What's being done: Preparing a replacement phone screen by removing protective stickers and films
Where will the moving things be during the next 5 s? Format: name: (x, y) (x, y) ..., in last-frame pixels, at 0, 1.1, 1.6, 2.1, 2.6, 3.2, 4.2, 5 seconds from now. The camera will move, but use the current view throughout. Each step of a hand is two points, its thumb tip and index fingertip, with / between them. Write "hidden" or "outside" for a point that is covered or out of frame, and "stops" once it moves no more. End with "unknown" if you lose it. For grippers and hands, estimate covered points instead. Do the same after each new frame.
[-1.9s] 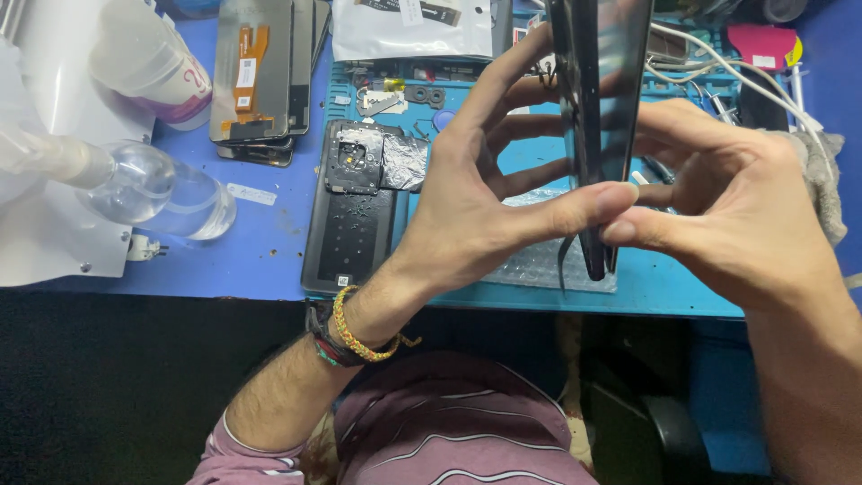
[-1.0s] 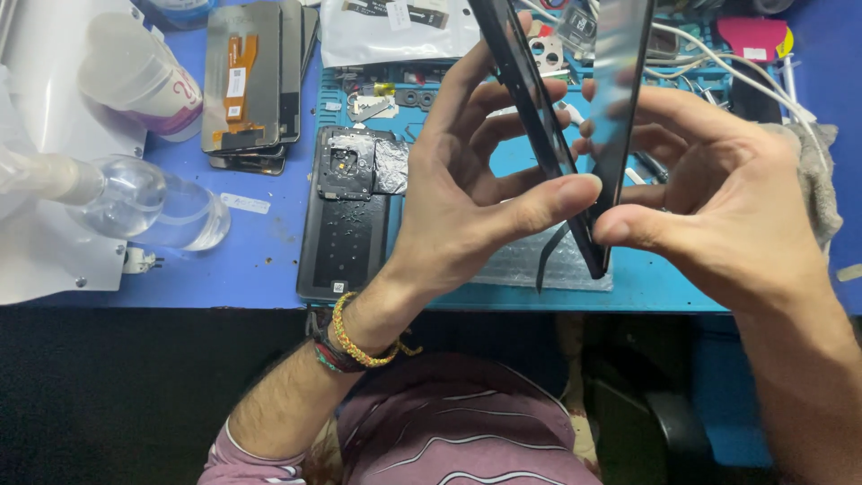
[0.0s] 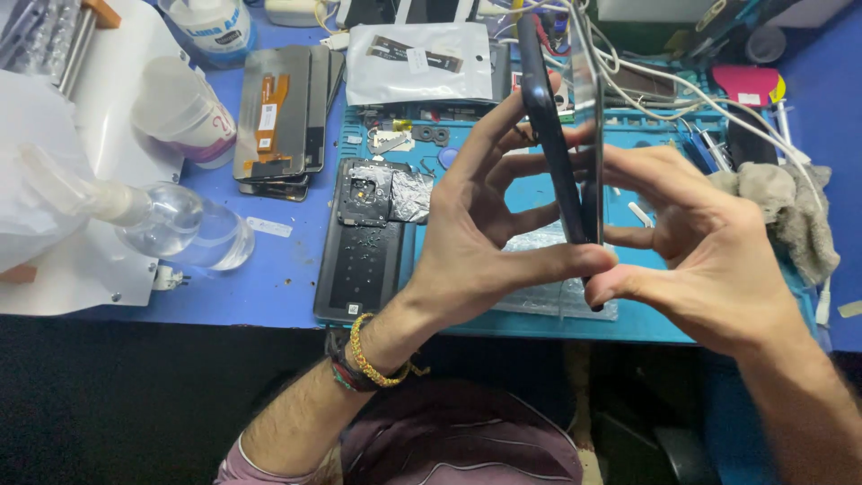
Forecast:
black replacement phone screen with white label: (590, 141) (563, 169) (579, 168) (576, 173) (575, 178) (496, 153) (519, 159) (515, 173)
dark blue phone frame: (554, 148) (552, 171) (567, 169) (566, 174) (566, 179) (482, 168) (518, 174) (504, 198)
left hand: (599, 266)/(533, 91) (582, 264)/(536, 105) (584, 274)/(544, 98) (581, 285)/(548, 118) (590, 297)/(550, 112) (519, 195)/(495, 71) (502, 158)/(491, 115) (463, 154)/(504, 114)
right hand: (586, 294)/(591, 149) (575, 293)/(578, 162) (585, 309)/(586, 170) (578, 316)/(585, 175) (583, 314)/(590, 175) (614, 323)/(641, 230) (632, 234)/(662, 234) (673, 275)/(773, 166)

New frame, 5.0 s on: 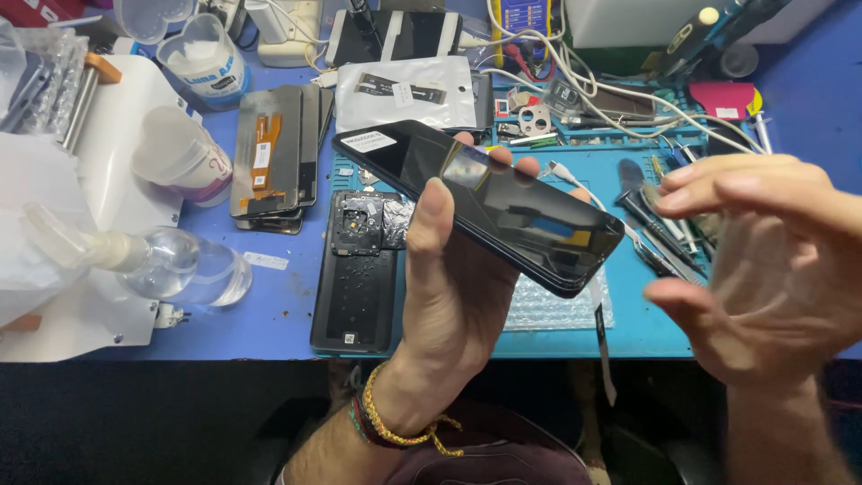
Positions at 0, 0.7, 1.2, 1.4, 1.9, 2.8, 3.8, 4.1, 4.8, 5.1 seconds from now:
black replacement phone screen with white label: (485, 202) (503, 218) (490, 216) (492, 211) (495, 209) (476, 217) (479, 228) (481, 236) (501, 244) (570, 240)
dark blue phone frame: (477, 226) (495, 243) (481, 241) (482, 236) (493, 232) (469, 241) hidden hidden hidden hidden
left hand: (433, 189)/(473, 146) (451, 195)/(502, 161) (440, 196)/(493, 159) (445, 198)/(492, 153) (469, 206)/(484, 158) (433, 216)/(454, 153) (421, 221)/(478, 144) (454, 282)/(493, 151) (489, 362)/(519, 153) (547, 358)/(476, 107)
right hand: (644, 293)/(727, 186) (638, 249)/(638, 250) (608, 237)/(607, 250) (601, 254)/(603, 263) (593, 300)/(602, 256) (599, 297)/(607, 257) (619, 281)/(614, 282) (652, 303)/(630, 276) (611, 309)/(619, 248) (657, 325)/(659, 267)

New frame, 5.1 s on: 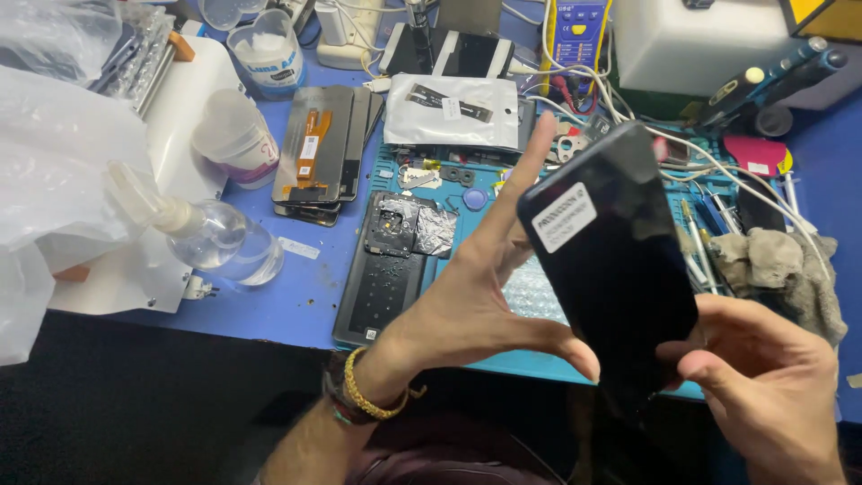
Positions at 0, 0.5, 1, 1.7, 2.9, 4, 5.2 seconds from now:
black replacement phone screen with white label: (614, 267) (622, 253) (605, 239) (600, 246) stops
left hand: (600, 371)/(555, 129) (567, 199)/(553, 178) (531, 138)/(511, 186) (521, 135)/(518, 167) (521, 144)/(520, 181) (648, 124)/(641, 135) (615, 129)/(625, 127)
right hand: (683, 361)/(688, 306) (674, 341)/(685, 307) (658, 343)/(657, 311) (648, 353)/(640, 340) (656, 339)/(665, 303) (640, 328)/(658, 297) (636, 313)/(660, 292)

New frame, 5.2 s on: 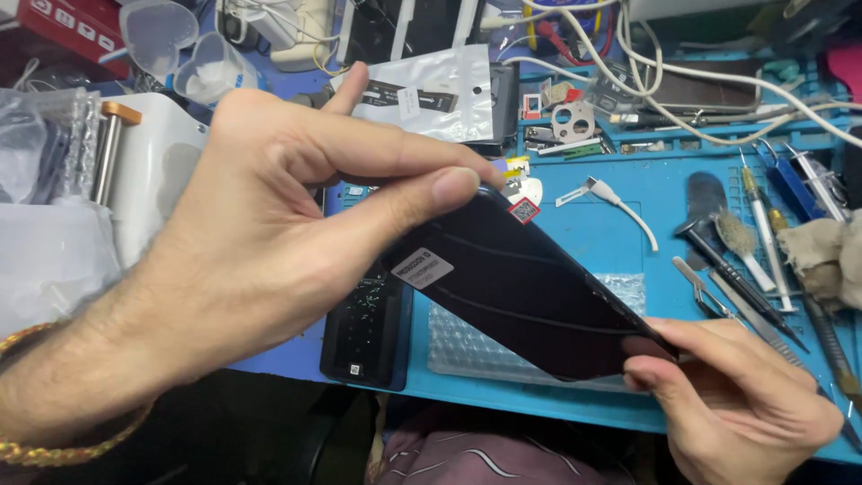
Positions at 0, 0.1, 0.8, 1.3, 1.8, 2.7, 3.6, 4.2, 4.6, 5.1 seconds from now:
black replacement phone screen with white label: (528, 290) (529, 292) (507, 267) (514, 279) (516, 280) (529, 264) (513, 303) (504, 253) (507, 314) (599, 221)
left hand: (467, 178)/(490, 167) (466, 180)/(489, 171) (418, 134)/(422, 133) (429, 174)/(435, 166) (412, 181)/(418, 175) (359, 124)/(449, 135) (478, 275)/(492, 201) (401, 193)/(456, 158) (472, 205)/(389, 49) (447, 330)/(468, 307)
right hand: (623, 343)/(660, 314) (625, 350)/(660, 318) (660, 339)/(652, 306) (676, 327)/(679, 310) (685, 329)/(674, 297) (685, 328)/(690, 311) (579, 347)/(574, 339) (636, 377)/(637, 315) (589, 334)/(603, 306) (644, 299)/(667, 267)

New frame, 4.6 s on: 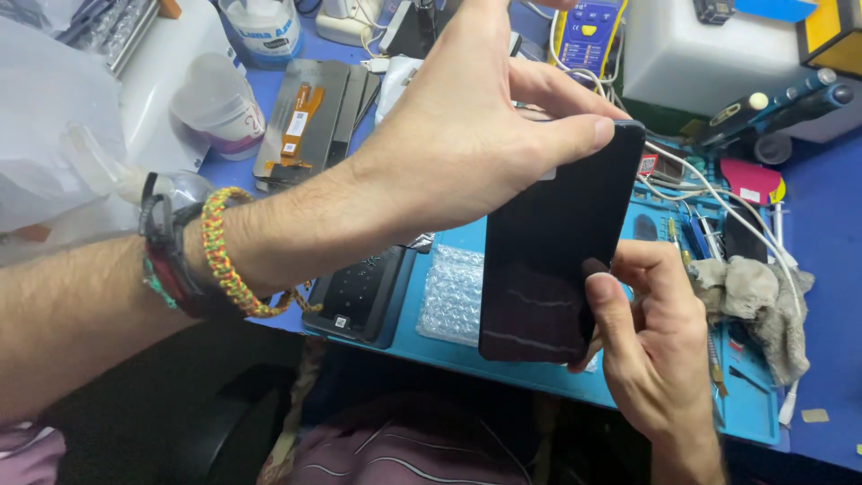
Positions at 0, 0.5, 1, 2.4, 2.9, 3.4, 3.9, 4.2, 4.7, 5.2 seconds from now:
black replacement phone screen with white label: (558, 242) (625, 193) (581, 208) (626, 205) (562, 273) (556, 281) (575, 270) (574, 268) (566, 277) (565, 271)
dark blue phone frame: hidden hidden hidden (647, 174) (571, 252) (563, 260) (590, 244) (583, 245) (576, 254) hidden
left hand: (610, 124)/(581, 13) (562, 213)/(556, 215) (513, 237)/(504, 240) (542, 112)/(565, 88) (495, 224)/(512, 206) (500, 263)/(511, 246) (556, 242)/(548, 227) (549, 235)/(560, 220) (522, 231)/(573, 197) (656, 255)/(659, 242)
right hand: (596, 280)/(601, 267) (653, 245)/(660, 234) (630, 254)/(620, 240) (614, 257)/(648, 258) (589, 282)/(611, 283) (575, 292)/(593, 297) (573, 291)/(593, 291) (573, 290)/(593, 294) (574, 288)/(591, 295) (586, 289)/(595, 296)

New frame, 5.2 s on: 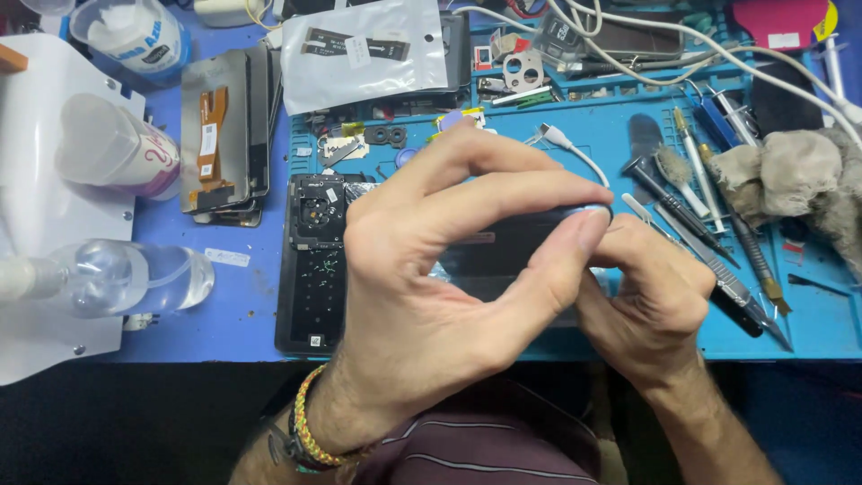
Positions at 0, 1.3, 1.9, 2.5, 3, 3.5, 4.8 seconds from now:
black replacement phone screen with white label: (515, 245) (515, 251) (522, 237) (550, 231) (539, 230) (517, 201) (512, 159)
dark blue phone frame: hidden hidden (563, 206) (550, 202) (547, 203) (526, 145) (521, 78)
left hand: (599, 216)/(598, 196) (593, 214)/(599, 198) (608, 211)/(593, 180) (450, 248)/(408, 96) (394, 210)/(413, 209) (364, 192)/(404, 141) (397, 131)/(415, 63)
right hand: (567, 247)/(579, 252) (564, 248)/(571, 251) (576, 242)/(579, 249) (559, 242)/(581, 246) (569, 239)/(588, 237) (561, 227)/(585, 221) (556, 197)/(577, 201)

